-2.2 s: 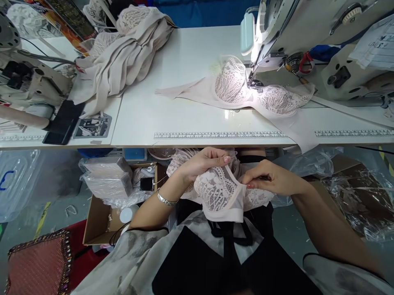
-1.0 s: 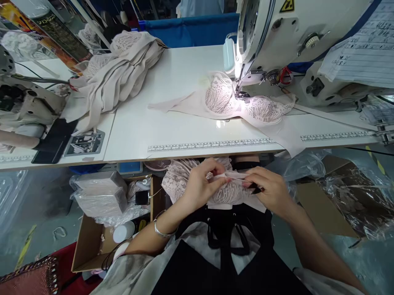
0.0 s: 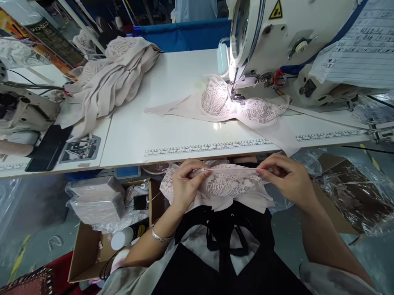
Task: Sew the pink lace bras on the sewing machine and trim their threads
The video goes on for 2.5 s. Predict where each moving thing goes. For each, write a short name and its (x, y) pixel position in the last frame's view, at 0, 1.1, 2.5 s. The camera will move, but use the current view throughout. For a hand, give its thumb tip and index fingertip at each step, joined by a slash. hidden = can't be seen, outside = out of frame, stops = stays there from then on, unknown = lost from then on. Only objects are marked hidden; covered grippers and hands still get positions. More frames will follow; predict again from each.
pink lace bra: (231, 182) (250, 189) (254, 191)
black thread snips: (280, 171) (279, 176) (270, 177)
left hand: (211, 169)/(209, 171) (239, 179)/(231, 189) (249, 175)/(244, 180)
right hand: (258, 167)/(260, 173) (256, 176)/(260, 183) (249, 172)/(249, 176)

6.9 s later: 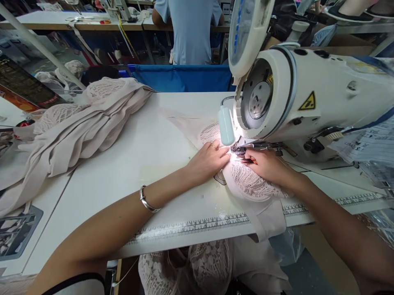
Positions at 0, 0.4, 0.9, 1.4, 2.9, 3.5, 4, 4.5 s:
pink lace bra: (237, 168) (242, 168) (240, 171) (229, 169) (212, 164) (215, 157) (213, 154) (209, 150)
black thread snips: (247, 161) (251, 158) (250, 169) (246, 170) (253, 177) stops
left hand: (222, 155)/(226, 158) (233, 176)/(234, 160) (224, 170)/(232, 159) (219, 155)/(228, 155) (224, 161)/(229, 166) (224, 161)/(225, 168) (227, 167)/(224, 164) (227, 163)/(226, 168)
right hand: (244, 163)/(248, 164) (248, 159)/(249, 157) (258, 165)/(236, 158) (254, 165)/(235, 157) (250, 163)/(235, 167) (249, 163)/(236, 167) (248, 165)/(242, 174) (246, 164)/(240, 169)

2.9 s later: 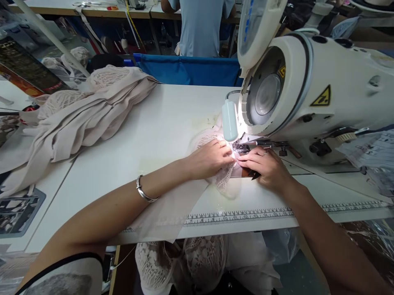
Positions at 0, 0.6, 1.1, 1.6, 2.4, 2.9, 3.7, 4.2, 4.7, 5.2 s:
pink lace bra: (212, 160) (216, 153) (214, 150) (211, 145) (207, 138) (202, 129) (205, 127) stops
pink lace bra: hidden hidden hidden hidden hidden hidden (47, 86) (219, 232) (225, 219) (215, 205)
black thread snips: (254, 175) (254, 175) (256, 179) (256, 177) (256, 171) (255, 170) (277, 206) (254, 203) (234, 200) (216, 197)
left hand: (225, 158)/(230, 163) (226, 158)/(226, 165) (228, 164)/(225, 161) (229, 160)/(227, 165) (223, 158)/(233, 159) (220, 151)/(227, 147) (16, 69)/(34, 72) (169, 174)/(171, 162) (218, 234)/(220, 226) (220, 220)/(204, 230)
right hand: (252, 161)/(237, 164) (251, 162)/(238, 165) (250, 163)/(243, 172) (247, 162)/(241, 167) (257, 162)/(241, 165) (257, 162)/(243, 166) (272, 198)/(255, 200) (223, 232)/(220, 246) (231, 202)/(233, 213) (212, 198)/(218, 207)

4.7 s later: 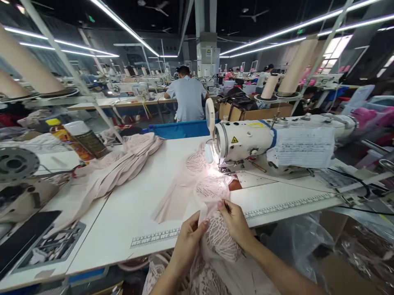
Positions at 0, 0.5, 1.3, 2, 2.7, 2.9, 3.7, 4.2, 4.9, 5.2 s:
pink lace bra: (215, 213) (210, 211) (203, 211) (240, 201) (238, 204) (238, 207) (236, 207) (237, 209) (237, 206) (233, 200)
black thread snips: (222, 204) (211, 206) (212, 215) (238, 186) (232, 179) (231, 180) (227, 185) (228, 186) (231, 184) (227, 182)
left hand: (210, 216)/(215, 221) (213, 216)/(205, 233) (189, 189)/(187, 190) (229, 206)/(231, 188) (224, 191)/(224, 181) (228, 198)/(224, 182) (228, 196)/(223, 182) (228, 196)/(222, 178) (222, 192)/(226, 186) (215, 185)/(224, 187)
right hand: (217, 199)/(223, 212) (208, 208)/(213, 212) (208, 216)/(211, 216) (231, 181)/(243, 183) (226, 180)/(230, 183) (227, 180)/(230, 183) (228, 180)/(223, 179) (231, 183)/(222, 178) (231, 182)/(223, 179) (229, 179)/(221, 178)

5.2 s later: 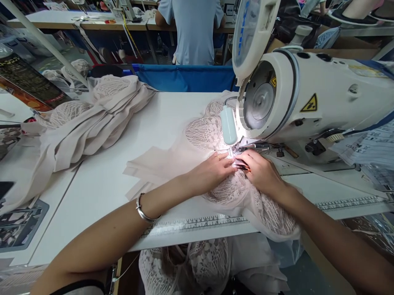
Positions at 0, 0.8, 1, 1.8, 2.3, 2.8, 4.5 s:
pink lace bra: (204, 130) (204, 130) (204, 130) (204, 130) (204, 130) (204, 130) (176, 107)
pink lace bra: (247, 193) (244, 190) (244, 188) (241, 178) (240, 176) (241, 176) (243, 167)
black thread snips: (242, 166) (258, 179) (253, 177) (250, 171) (251, 172) (260, 175) (242, 190)
left hand: (226, 170)/(237, 173) (237, 180)/(234, 180) (240, 184)/(236, 179) (238, 181)/(233, 170) (238, 179)/(234, 169) (240, 179)/(234, 167) (152, 79)/(165, 85)
right hand: (246, 163)/(234, 159) (256, 177)/(248, 170) (258, 177)/(238, 162) (256, 168)/(235, 158) (254, 164)/(237, 164) (258, 170)/(250, 168) (229, 187)/(228, 198)

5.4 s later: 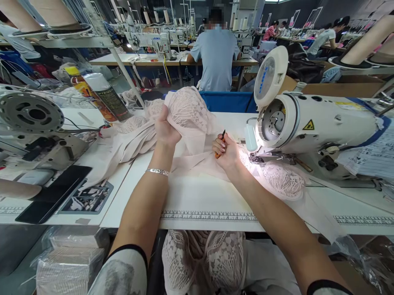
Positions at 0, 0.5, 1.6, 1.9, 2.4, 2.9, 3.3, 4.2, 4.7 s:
pink lace bra: (188, 116) (213, 228) outside outside outside outside outside outside outside
black thread snips: (221, 141) hidden (314, 294) (306, 286) outside outside outside (331, 294) outside
right hand: (221, 129)/(223, 138) (227, 190)/(230, 206) outside outside outside outside (298, 280)/(274, 274) (301, 271)/(300, 271) outside

